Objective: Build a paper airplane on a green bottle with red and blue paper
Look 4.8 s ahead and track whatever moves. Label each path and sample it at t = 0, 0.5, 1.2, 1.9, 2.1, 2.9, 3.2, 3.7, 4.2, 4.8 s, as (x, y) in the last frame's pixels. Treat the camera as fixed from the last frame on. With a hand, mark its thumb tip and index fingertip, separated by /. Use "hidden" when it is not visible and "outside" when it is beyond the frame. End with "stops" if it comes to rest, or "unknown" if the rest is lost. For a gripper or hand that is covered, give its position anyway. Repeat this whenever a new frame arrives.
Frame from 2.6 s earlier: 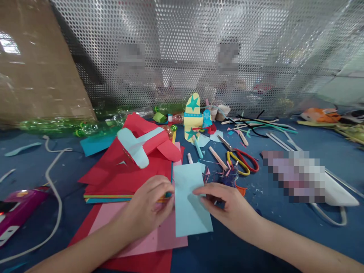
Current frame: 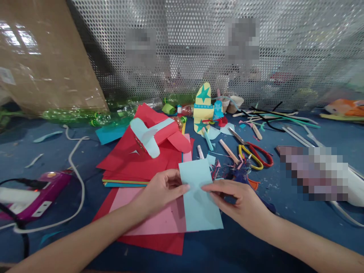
light blue paper sheet: (200, 196) (200, 190) (197, 187) (192, 168) (200, 175) (207, 176) (208, 176) (208, 179) (206, 175) (208, 174)
dark blue glue gun: (242, 175) (242, 182) (244, 161) (243, 169) stops
left hand: (189, 187)/(192, 183) (190, 186)/(193, 181) (188, 182)/(189, 173) (188, 173)/(189, 171) (191, 181)/(192, 172) (191, 198)/(196, 186) (193, 203)/(198, 187) (191, 197)/(197, 195) (187, 192)/(193, 184) (189, 184)/(175, 157)
right hand: (213, 193)/(200, 191) (242, 194)/(248, 186) (246, 169)/(244, 159) (224, 199)/(215, 181) (222, 198)/(203, 190) (219, 196)/(215, 188) (219, 192)/(218, 190) (222, 197)/(225, 198) (220, 190)/(229, 194) (221, 184)/(240, 176)

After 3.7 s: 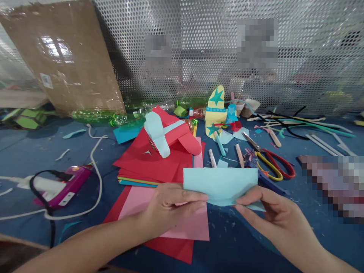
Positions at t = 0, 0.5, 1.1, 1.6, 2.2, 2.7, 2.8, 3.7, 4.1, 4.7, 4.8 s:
light blue paper sheet: (221, 186) (219, 181) (221, 180) (216, 184) (218, 201) (255, 155) (255, 155) (282, 138) (291, 131) (278, 133) (279, 134)
left hand: (204, 203)/(210, 201) (199, 197)/(206, 189) (201, 188)/(187, 160) (213, 200)/(213, 194) (211, 215)/(215, 205) (202, 216)/(204, 185) (203, 204)/(203, 189) (205, 166)/(210, 169) (218, 148)/(221, 145) (222, 157)/(226, 151) (224, 174)/(228, 166)
right hand: (237, 206)/(240, 207) (235, 199)/(244, 204) (236, 192)/(257, 185) (229, 195)/(240, 189) (224, 211)/(220, 203) (250, 170)/(248, 166) (249, 172)/(247, 170) (274, 152)/(274, 156) (281, 144)/(283, 147) (273, 145)/(271, 146) (274, 145)/(271, 145)

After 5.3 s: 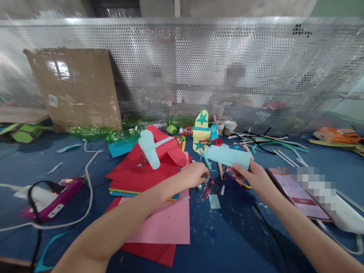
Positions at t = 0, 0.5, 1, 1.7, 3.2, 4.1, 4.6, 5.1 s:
light blue paper sheet: (229, 156) (221, 163) (212, 180) (213, 187) (207, 181) (206, 172) (210, 175) (215, 185)
left hand: (204, 180)/(207, 181) (204, 147)/(210, 156) (205, 186)/(204, 180) (206, 195)/(210, 196) (204, 188)/(206, 189) (198, 179)/(200, 178) (199, 181)/(200, 179) (209, 196)/(207, 190)
right hand: (231, 163)/(233, 165) (222, 172)/(224, 173) (214, 188)/(220, 194) (212, 197)/(210, 194) (214, 186)/(217, 193) (219, 177)/(215, 190) (213, 186)/(216, 190) (211, 194)/(214, 199)

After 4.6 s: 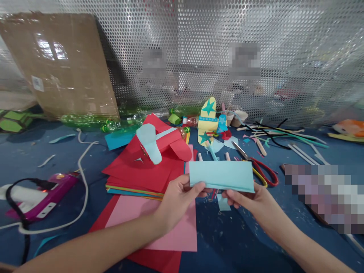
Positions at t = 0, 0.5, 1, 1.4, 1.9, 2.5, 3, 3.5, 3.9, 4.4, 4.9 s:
light blue paper sheet: (221, 176) (227, 189) (222, 189) (218, 180) (223, 165) (217, 179) (211, 213) (212, 222) (211, 217) (220, 195) (223, 178)
dark blue glue gun: (241, 167) (241, 167) (241, 167) (241, 167) (241, 167) (241, 167) (241, 167) (249, 183) (247, 176) (237, 179) hidden
left hand: (208, 183)/(209, 180) (221, 203)/(218, 194) (217, 198)/(214, 206) (212, 189)/(211, 195) (201, 172)/(204, 182) (191, 162)/(196, 162) (201, 177)/(200, 171) (205, 191)/(204, 185) (205, 183)/(202, 176) (199, 170)/(196, 168) (212, 188)/(210, 176)
right hand: (225, 189)/(227, 193) (223, 199)/(226, 204) (223, 200)/(229, 210) (229, 191)/(231, 197) (241, 176)/(232, 187) (226, 197)/(223, 208) (238, 185)/(244, 202) (248, 190)/(245, 180) (249, 183)/(249, 175) (233, 181)/(231, 172) (223, 191)/(224, 193)

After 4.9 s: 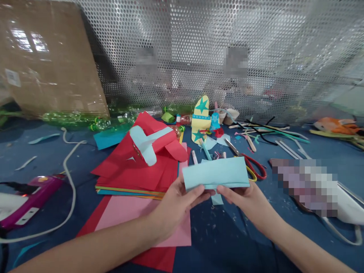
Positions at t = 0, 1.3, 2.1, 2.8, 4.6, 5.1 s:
light blue paper sheet: (216, 174) (227, 199) (217, 199) (211, 199) (198, 134) (195, 120)
red and yellow scissors: (246, 162) (246, 162) (246, 162) (246, 162) (262, 168) (236, 189)
left hand: (206, 184)/(203, 173) (214, 204)/(203, 204) (204, 181)/(198, 183) (204, 182)/(206, 192) (209, 140)/(211, 139) (208, 128)/(211, 126)
right hand: (215, 187)/(217, 188) (229, 188)/(222, 166) (215, 197)/(208, 192) (225, 180)/(224, 173) (283, 178)/(243, 177) (239, 185)/(207, 192)

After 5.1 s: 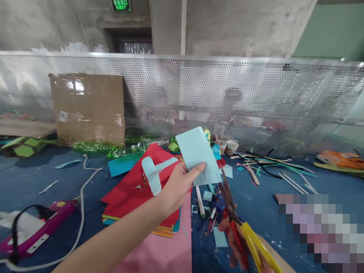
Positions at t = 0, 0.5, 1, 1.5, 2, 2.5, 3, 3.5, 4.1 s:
light blue paper sheet: (198, 156) (197, 155) (227, 197) (224, 190) (204, 161) (208, 167) stops
red and yellow scissors: (238, 225) (244, 219) (272, 212) (271, 206) (244, 229) (246, 227) (247, 225) (249, 227) (250, 227)
left hand: (208, 163)/(211, 161) (208, 164)/(208, 159) (235, 210)/(233, 197) (233, 201)/(232, 198) (214, 171)/(216, 170) (219, 178)/(220, 177) stops
right hand: (239, 219)/(211, 227) (243, 220)/(226, 229) (245, 210)/(243, 200) (253, 198)/(251, 205) (253, 245)/(228, 240) (253, 248)/(230, 237) (252, 244)/(230, 235) (255, 241)/(240, 245) (258, 241)/(252, 253)

